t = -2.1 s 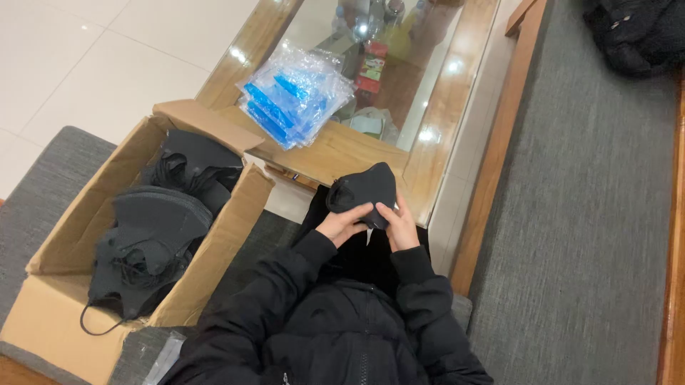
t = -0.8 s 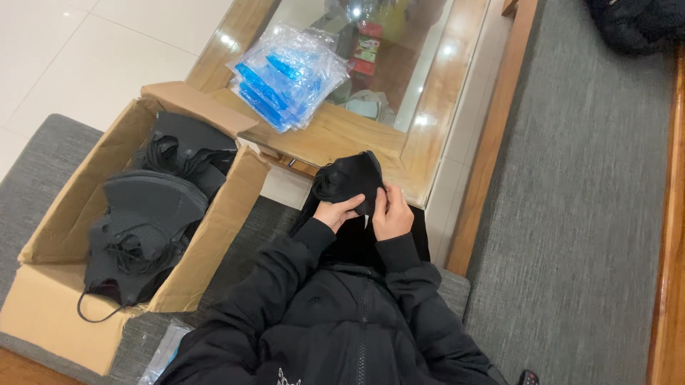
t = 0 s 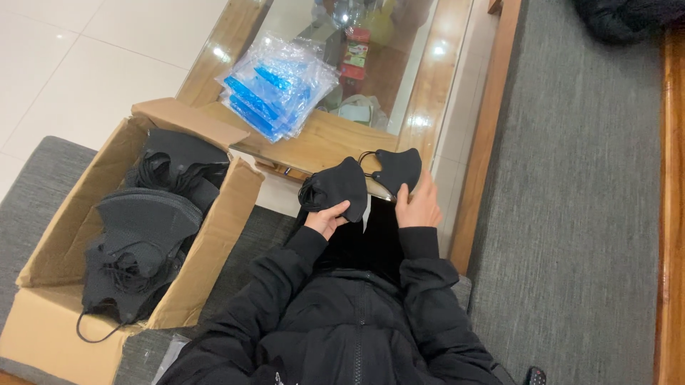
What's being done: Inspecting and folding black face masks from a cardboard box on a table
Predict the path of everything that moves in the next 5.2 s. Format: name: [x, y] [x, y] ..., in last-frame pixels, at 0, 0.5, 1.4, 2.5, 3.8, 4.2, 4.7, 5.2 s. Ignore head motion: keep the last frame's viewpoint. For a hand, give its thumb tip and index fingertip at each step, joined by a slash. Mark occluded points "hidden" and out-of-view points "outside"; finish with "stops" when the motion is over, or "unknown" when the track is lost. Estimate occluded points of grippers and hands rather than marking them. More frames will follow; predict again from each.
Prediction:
black face mask: hidden hidden hidden [352, 184] [393, 172] stops
right hand: [406, 185]/[422, 171] [399, 189]/[405, 178] [366, 188]/[375, 167] [357, 204]/[360, 199] [397, 190]/[408, 179] [399, 191]/[405, 179] [394, 188]/[401, 176] [364, 203]/[381, 180]

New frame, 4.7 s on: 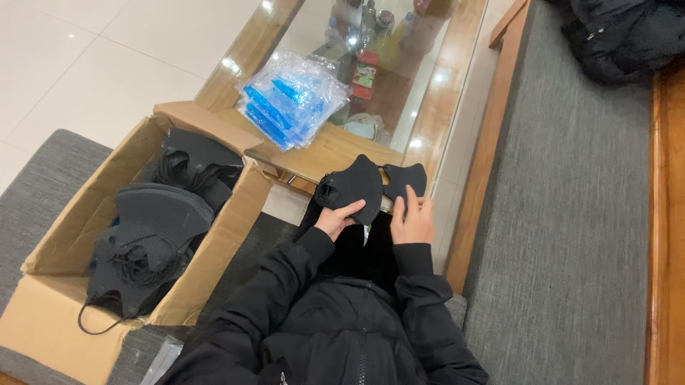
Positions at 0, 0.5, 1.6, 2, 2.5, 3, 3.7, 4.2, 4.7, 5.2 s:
black face mask: hidden hidden hidden hidden [363, 203] [403, 183] stops
left hand: [363, 203]/[349, 189] [368, 215]/[352, 196] [368, 218]/[356, 197] [368, 216]/[355, 195] [361, 214]/[347, 194] [357, 209]/[345, 193] [359, 211]/[351, 195] [361, 210]/[350, 192] [363, 212]/[353, 194] [364, 216]/[353, 197]
right hand: [401, 198]/[408, 188] [371, 211]/[389, 191] [375, 192]/[376, 175] [371, 205]/[378, 195] [386, 204]/[386, 200] [410, 200]/[415, 198] [405, 202]/[417, 192] [407, 200]/[416, 190] [368, 212]/[387, 191] [379, 199]/[390, 182]

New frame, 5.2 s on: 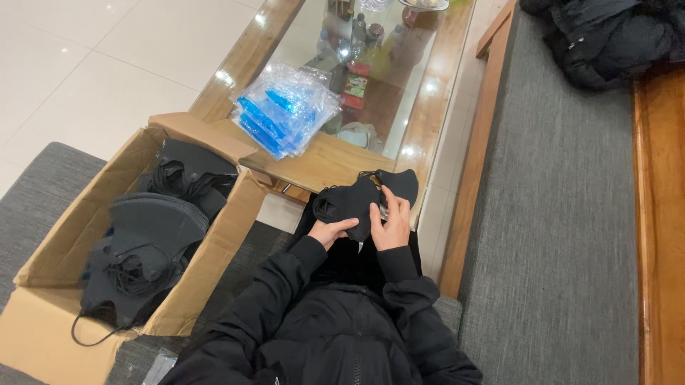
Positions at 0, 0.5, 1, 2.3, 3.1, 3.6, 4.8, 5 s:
stack of black face masks: [348, 205] [346, 208] [346, 212] [338, 198] [336, 197] [340, 198] stops
black face mask: hidden hidden hidden [393, 185] [396, 189] [402, 191] [408, 191] [408, 191]
left hand: [359, 222]/[348, 203] [361, 224]/[350, 202] [362, 230]/[349, 204] [352, 221]/[340, 203] [347, 215]/[340, 196] [351, 219]/[342, 201] [354, 216]/[346, 202] [354, 213]/[346, 199]
right hand: [373, 204]/[383, 187] [365, 203]/[374, 182] [368, 196]/[371, 192] [396, 205]/[397, 203] [404, 207]/[411, 203] [403, 208]/[423, 200] [372, 207]/[382, 193] [368, 206]/[380, 190]

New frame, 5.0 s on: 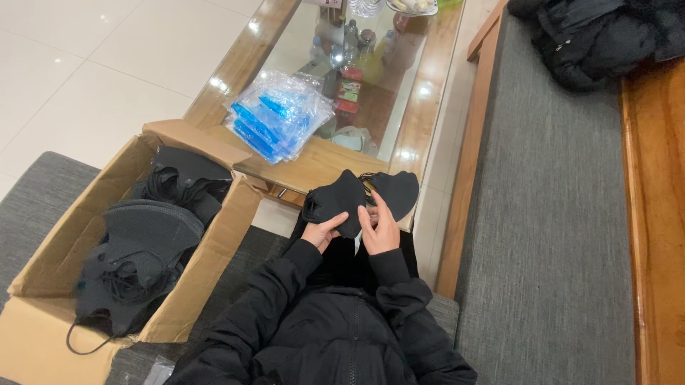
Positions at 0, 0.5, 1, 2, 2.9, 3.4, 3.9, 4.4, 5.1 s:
stack of black face masks: [336, 202] [343, 213] [343, 217] [332, 206] [330, 202] [329, 199] [332, 200] stops
black face mask: hidden hidden hidden [343, 201] [375, 187] [393, 189] stops
left hand: [348, 215]/[341, 201] [359, 231]/[347, 209] [361, 232]/[351, 209] [352, 220]/[342, 203] [345, 221]/[337, 205] [343, 216]/[335, 198] [344, 221]/[335, 203] [347, 220]/[337, 201] [349, 215]/[338, 199]
right hand: [361, 208]/[373, 192] [366, 205]/[377, 185] [370, 202]/[369, 199] [358, 215]/[358, 207] [389, 204]/[389, 202] [400, 206]/[403, 204] [403, 206]/[410, 205] [404, 207]/[418, 202] [356, 215]/[371, 192]

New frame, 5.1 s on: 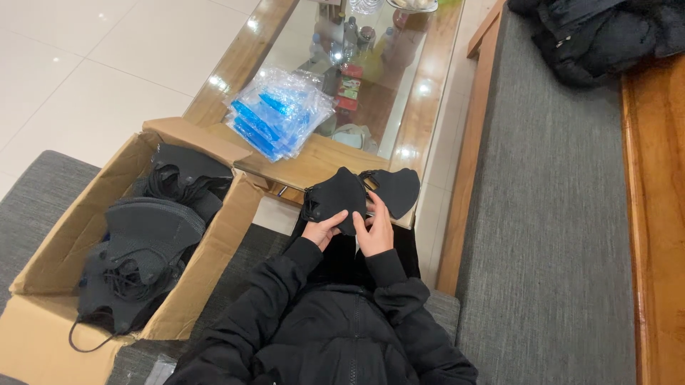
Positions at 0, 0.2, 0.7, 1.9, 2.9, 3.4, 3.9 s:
stack of black face masks: [336, 198] [337, 199] [339, 207] [330, 203] [329, 196] [344, 215] [336, 203]
black face mask: hidden hidden hidden [344, 196] [395, 185] [423, 209] [423, 209]
left hand: [348, 214]/[338, 199] [347, 217]/[339, 201] [355, 225]/[340, 204] [349, 217]/[337, 201] [343, 215]/[334, 198] [353, 233]/[348, 218] [344, 221]/[340, 202]
right hand: [356, 214]/[371, 191] [355, 215]/[372, 190] [358, 200]/[367, 178] [353, 212]/[356, 205] [400, 205]/[400, 204] [445, 268]/[450, 262] outside

